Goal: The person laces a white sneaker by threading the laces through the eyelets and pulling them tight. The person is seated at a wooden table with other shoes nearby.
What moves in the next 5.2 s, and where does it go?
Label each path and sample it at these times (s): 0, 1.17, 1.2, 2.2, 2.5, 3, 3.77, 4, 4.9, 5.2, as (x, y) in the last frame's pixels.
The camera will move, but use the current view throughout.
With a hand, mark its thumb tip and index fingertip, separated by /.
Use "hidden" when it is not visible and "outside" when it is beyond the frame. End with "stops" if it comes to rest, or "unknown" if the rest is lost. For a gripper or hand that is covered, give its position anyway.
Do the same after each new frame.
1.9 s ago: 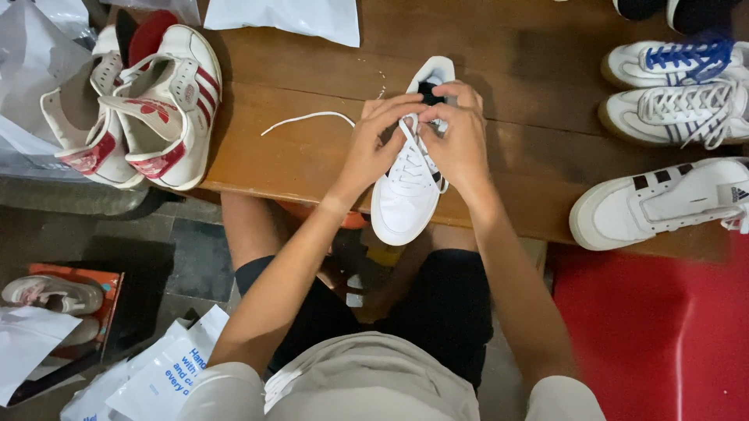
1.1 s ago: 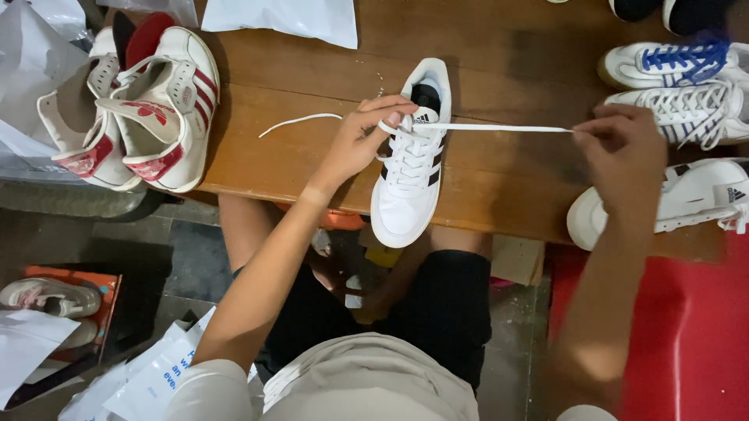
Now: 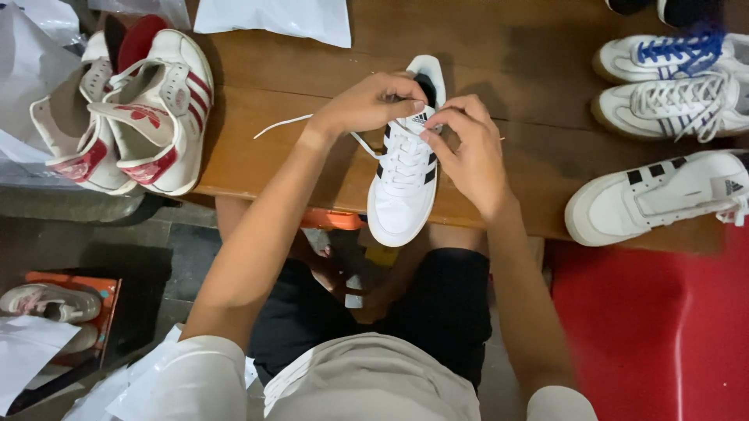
white shoelace: (408, 143) (409, 139) (409, 138) (410, 140) (409, 140) (407, 139) (380, 130) (382, 143) (425, 138) (456, 144)
left hand: (423, 104)/(423, 117) (420, 116)/(418, 121) (417, 121)/(423, 122) (423, 119)/(429, 117) (420, 116)/(425, 116) (428, 120)/(444, 102) (238, 36)/(249, 36) (249, 66)/(203, 30) (426, 150)/(422, 149) (462, 153)/(452, 157)
right hand: (424, 132)/(427, 128) (454, 127)/(452, 132) (454, 127)/(451, 132) (457, 128)/(455, 132) (456, 128)/(454, 134) (493, 117)/(494, 107) (406, 146)/(395, 139) (408, 144)/(398, 142) (571, 92)/(584, 92) (608, 90)/(613, 84)

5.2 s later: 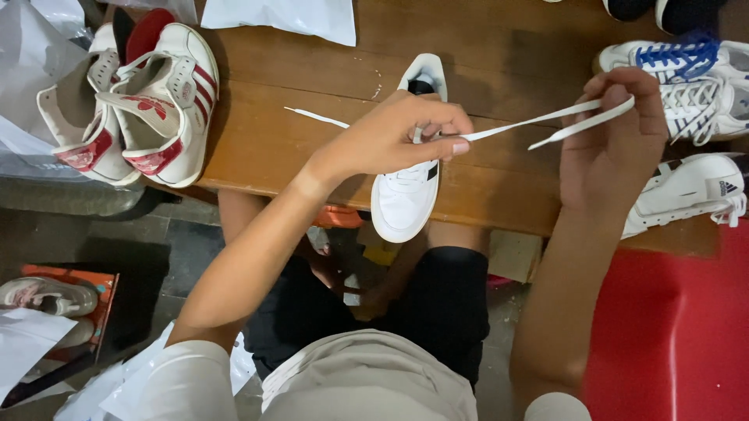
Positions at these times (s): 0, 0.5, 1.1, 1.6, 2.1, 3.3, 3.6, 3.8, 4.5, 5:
white shoelace: (462, 138) (423, 130) (406, 126) (402, 136) (406, 143) (415, 146) (416, 147) (416, 144) (399, 127) (397, 125)
left hand: (469, 146)/(459, 150) (410, 130)/(408, 145) (372, 115)/(385, 124) (329, 148)/(329, 153) (389, 105)/(395, 100) (425, 125)/(427, 122) (422, 119)/(420, 127) (406, 106)/(418, 112) (206, 85)/(203, 88) (153, 83)/(147, 80)
right hand: (611, 87)/(615, 82) (558, 106)/(577, 90) (501, 113)/(492, 103) (477, 121)/(471, 111) (455, 129)/(461, 116) (432, 123)/(436, 121) (439, 131)/(436, 128) (446, 133)/(442, 128) (447, 132)/(447, 128) (437, 128)/(427, 118)

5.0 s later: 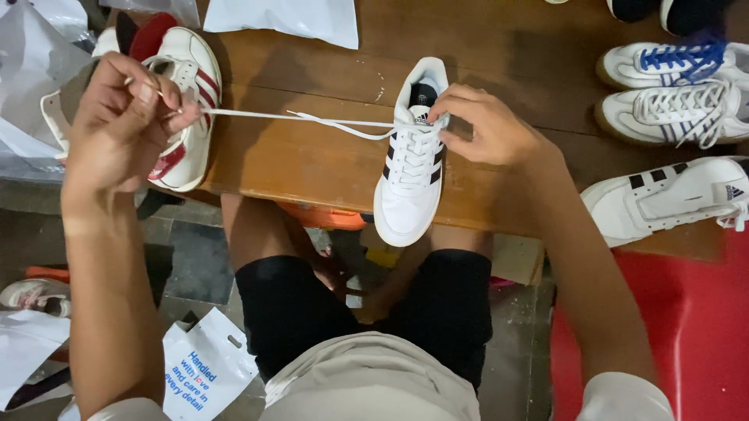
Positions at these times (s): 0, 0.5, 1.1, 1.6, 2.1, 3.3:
white shoelace: (400, 132) (398, 133) (409, 151) (409, 151) (408, 150) (398, 157)
left hand: (157, 92)/(152, 89) (174, 120)/(171, 117) (428, 172)/(400, 120) (392, 159)/(389, 127) (373, 152)/(377, 167) (364, 196)/(366, 198)
right hand: (441, 133)/(430, 123) (439, 128)/(429, 118) (423, 105)/(422, 113) (458, 142)/(456, 127) (452, 140)/(447, 129) (452, 140)/(450, 127)

